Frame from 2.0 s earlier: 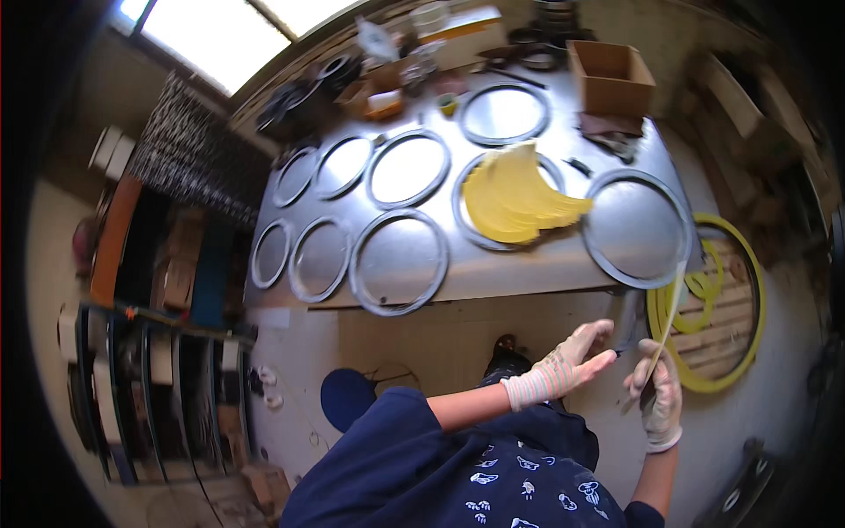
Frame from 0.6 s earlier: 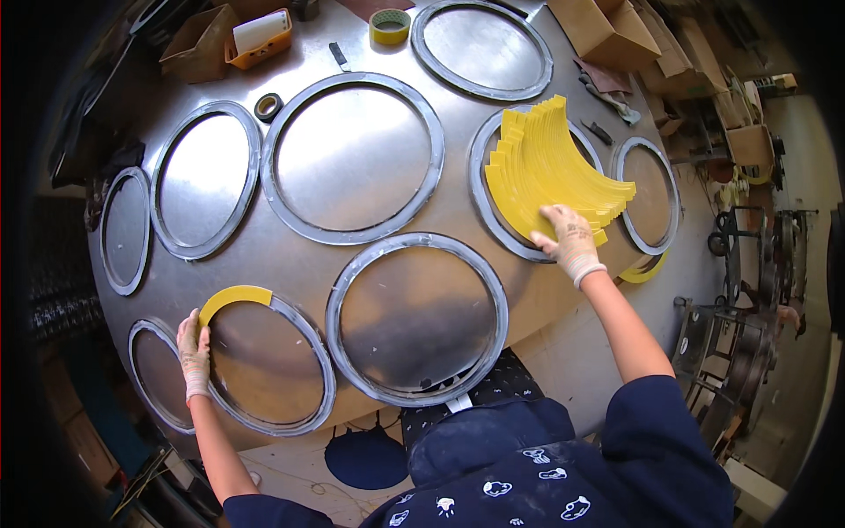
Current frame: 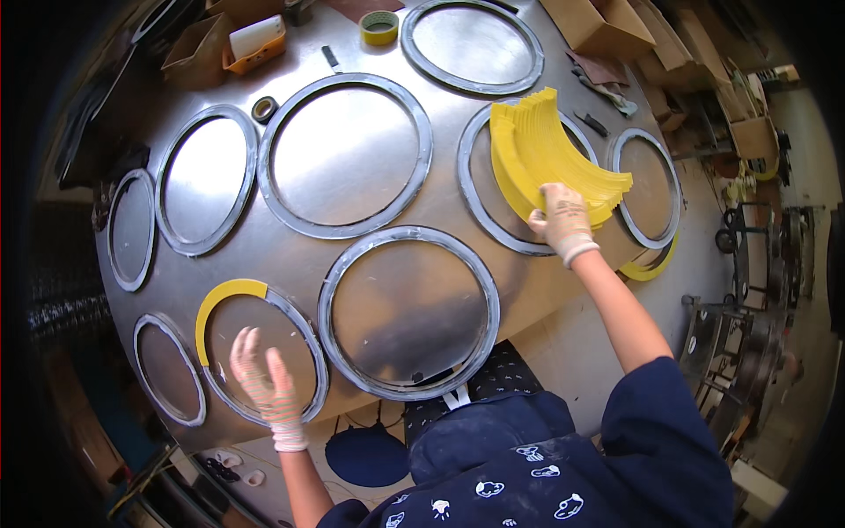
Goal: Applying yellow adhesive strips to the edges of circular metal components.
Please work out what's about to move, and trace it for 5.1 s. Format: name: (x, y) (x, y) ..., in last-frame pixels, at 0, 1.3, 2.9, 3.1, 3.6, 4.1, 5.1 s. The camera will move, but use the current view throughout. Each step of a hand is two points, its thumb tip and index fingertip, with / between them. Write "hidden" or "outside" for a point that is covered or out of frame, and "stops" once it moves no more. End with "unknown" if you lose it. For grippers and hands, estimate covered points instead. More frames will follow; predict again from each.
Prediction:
yellow curved strip: hidden (250, 449) (248, 423) stops
yellow curved strip: hidden (302, 326) (300, 347) stops
yellow curved strip: hidden (338, 302) (353, 257) (365, 247) (414, 234) (395, 234) (395, 234)
yellow curved strip: hidden hidden hidden hidden hidden (517, 160) (336, 374)
left hand: (265, 352)/(249, 333) (243, 440)/(246, 427) (357, 356)/(328, 336) (376, 301)/(355, 271) (360, 260)/(346, 233) (432, 303)/(416, 277) (335, 374)/(333, 370)
right hand: (542, 210)/(548, 193) (337, 337)/(337, 330) (383, 255)/(371, 232) (405, 246)/(398, 215) (520, 215)/(534, 187) (532, 225)/(535, 202) (501, 333)/(497, 323)

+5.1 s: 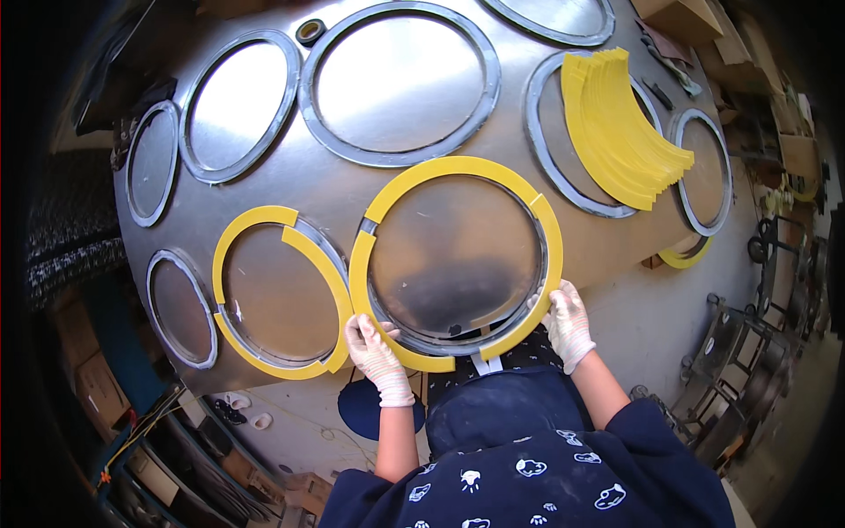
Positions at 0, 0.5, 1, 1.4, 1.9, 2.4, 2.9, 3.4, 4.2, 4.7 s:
yellow curved strip: (366, 317) (381, 330) (385, 304) (416, 282) stops
yellow curved strip: (548, 284) (546, 305) (548, 280) stops
yellow curved strip: hidden hidden hidden hidden (626, 94) (480, 61) (414, 8) (446, 5) stops
yellow curved strip: hidden hidden hidden hidden (648, 94) (508, 63) (304, 77) (291, 83) (316, 59) (316, 59)
yellow curved strip: hidden hidden hidden hidden (579, 109) (579, 109) (579, 109) (579, 109) (604, 127) (466, 138)
left hand: (367, 316)/(366, 311) (372, 313)/(373, 307) (381, 304)/(359, 291) (537, 240)/(533, 215) (624, 138)/(587, 111) (465, 79)/(466, 96) (283, 117)/(292, 111) (274, 129)/(281, 119) (459, 218)/(445, 187) (443, 163)/(413, 113)
right hand: (551, 292)/(547, 281) (550, 296)/(546, 304) (583, 265)/(590, 261) (587, 172)/(600, 148) (660, 152)/(636, 135) (537, 83)/(504, 96) (419, 5)/(417, 4) (559, 59)/(569, 44) (632, 168)/(631, 153) (468, 147)/(444, 142)

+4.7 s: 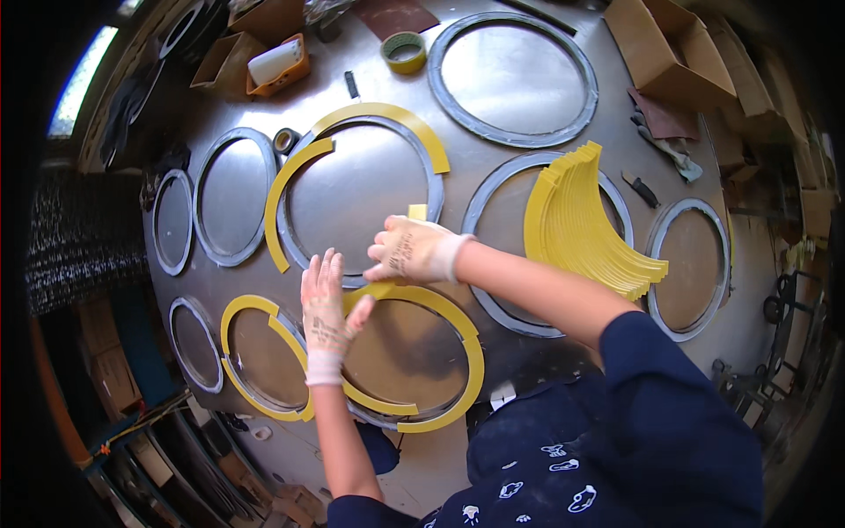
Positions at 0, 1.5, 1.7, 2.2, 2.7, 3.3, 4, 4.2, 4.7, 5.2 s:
yellow curved strip: (396, 271) (376, 255) stops
yellow curved strip: hidden (494, 65) (508, 21) (529, 23) stops
yellow curved strip: hidden (544, 229) (521, 222) (523, 241) (530, 272) (535, 176) (434, 86) stops
yellow curved strip: hidden hidden hidden hidden hidden (535, 277) (528, 269) (554, 235) (625, 116) (576, 130)
left hand: (371, 298)/(342, 259) (499, 160)/(467, 141) (557, 242)/(510, 206) (545, 264)/(509, 247) (515, 260)/(498, 256) (537, 275)/(504, 270) (536, 270)/(512, 272) (560, 259)/(552, 236) (605, 169)/(608, 166) (556, 145)/(545, 124)
right hand: (396, 281)/(376, 276) (540, 78)/(523, 58) (530, 33)/(525, 19) (585, 166)/(586, 151) (558, 316)/(563, 300) (568, 246)/(571, 215) (463, 163)/(468, 135) (582, 239)/(583, 228) (600, 169)/(595, 178) (544, 165)/(535, 170)

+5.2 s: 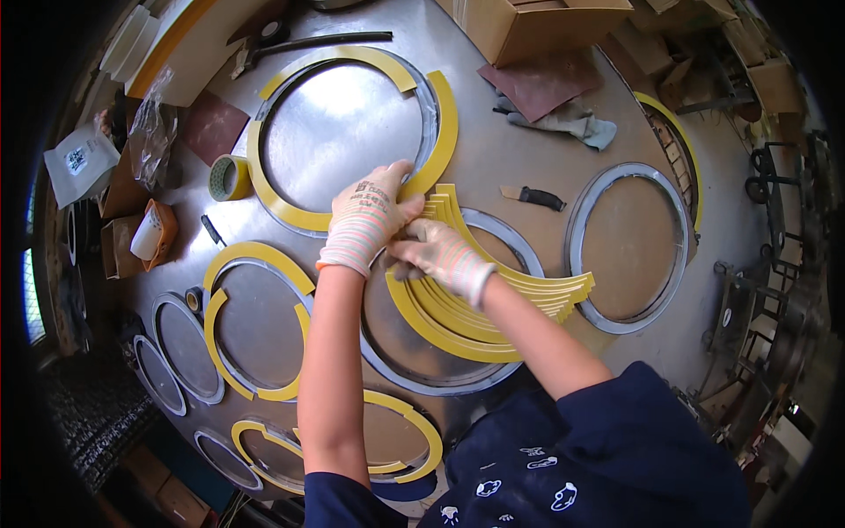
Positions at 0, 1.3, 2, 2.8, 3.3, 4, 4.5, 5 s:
yellow curved strip: (433, 165) (400, 167) stops
yellow curved strip: hidden (486, 404) (652, 179) (589, 170) (596, 183) stops
yellow curved strip: hidden (508, 424) (709, 247) (686, 242) stops
yellow curved strip: hidden hidden hidden hidden hidden (634, 417) (646, 349) (624, 355)
left hand: (414, 199)/(397, 174) (460, 411)/(473, 405) (636, 192)/(664, 165) (601, 181)/(589, 152) (437, 294)/(406, 322) (541, 327)/(517, 334) (623, 326)/(617, 319) (618, 332)/(616, 336)
right hand: (401, 241)/(398, 246) (506, 420)/(495, 404) (692, 269)/(680, 263) (678, 251)/(672, 240) (674, 240)/(677, 230) (704, 281)/(699, 261) (620, 333)/(617, 314) (611, 324)/(615, 314)

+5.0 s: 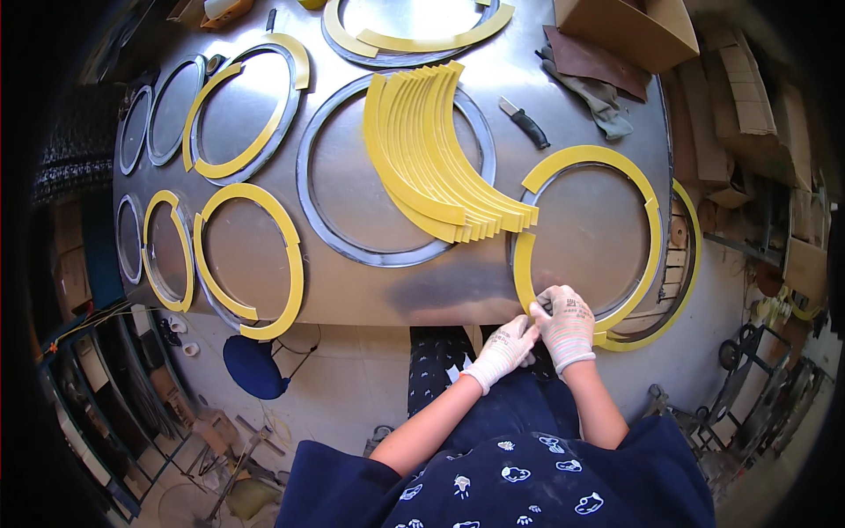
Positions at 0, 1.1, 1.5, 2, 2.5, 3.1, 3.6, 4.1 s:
stack of yellow curved strips: (425, 165) (404, 127) (347, 160) (257, 214) (243, 264) (250, 238) (209, 307) (219, 308)
yellow curved strip: (531, 301) (395, 254) stops
yellow curved strip: hidden hidden (349, 199) (263, 231) (430, 73) stops
yellow curved strip: hidden hidden hidden hidden hidden (270, 204) (309, 174) (297, 177)
yellow curved strip: hidden hidden hidden hidden hidden hidden (255, 313) (273, 328)
left hand: (537, 325)/(532, 333) (380, 159)/(403, 160) (342, 216)/(363, 203) (286, 260)/(307, 223) (276, 285)/(287, 253) (294, 256)/(301, 247) (241, 312)/(251, 299) (252, 320)/(263, 302)
right hand: (534, 307)/(543, 302) (397, 197)/(445, 140) (385, 258)/(393, 193) (333, 255)/(329, 213) (447, 81)/(469, 76) (314, 311)/(349, 293) (323, 195)/(335, 211) (304, 188)/(325, 201)

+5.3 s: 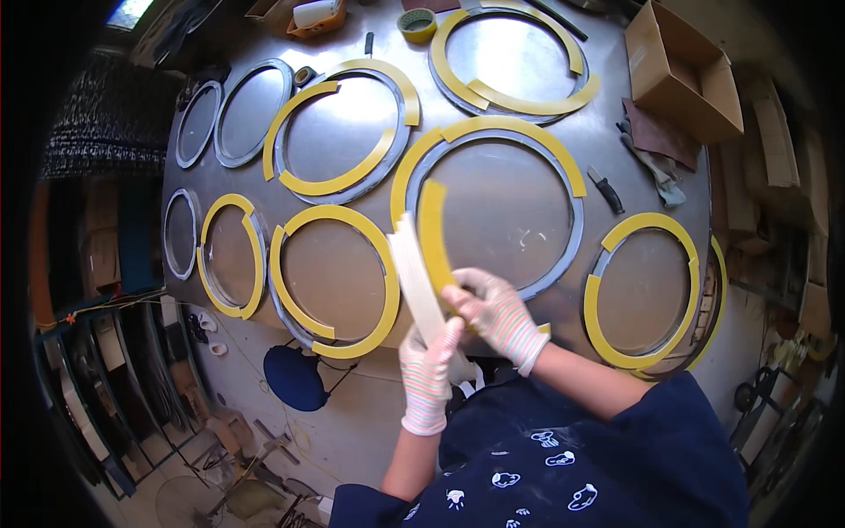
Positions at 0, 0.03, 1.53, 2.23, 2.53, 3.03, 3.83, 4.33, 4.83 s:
stack of yellow curved strips: (425, 301) (430, 295) (208, 371) (148, 247) (161, 235) (162, 233) (141, 272) (146, 267) (130, 290)
yellow curved strip: (449, 284) (454, 273) (504, 292) stops
yellow curved strip: hidden hidden (192, 325) (191, 182) (190, 184) (184, 189) stops
yellow curved strip: hidden hidden hidden (150, 250) (163, 234) (164, 233) (152, 230) stops
yellow curved strip: hidden hidden hidden hidden hidden hidden (153, 271) (150, 261) (191, 305)
left hand: (445, 319)/(443, 306) (457, 321)/(453, 305) (198, 358)/(208, 344) (149, 242)/(152, 240) (164, 231)/(166, 227) (164, 227)/(167, 227) (144, 274)/(149, 271) (144, 277)/(151, 273) (123, 287)/(134, 282)
right hand: (447, 286)/(441, 289) (457, 276)/(449, 281) (216, 347)/(200, 326) (195, 186)/(197, 179) (196, 189)/(198, 180) (165, 240)/(176, 235) (150, 264)/(154, 265) (147, 269)/(154, 258) (194, 286)/(191, 280)

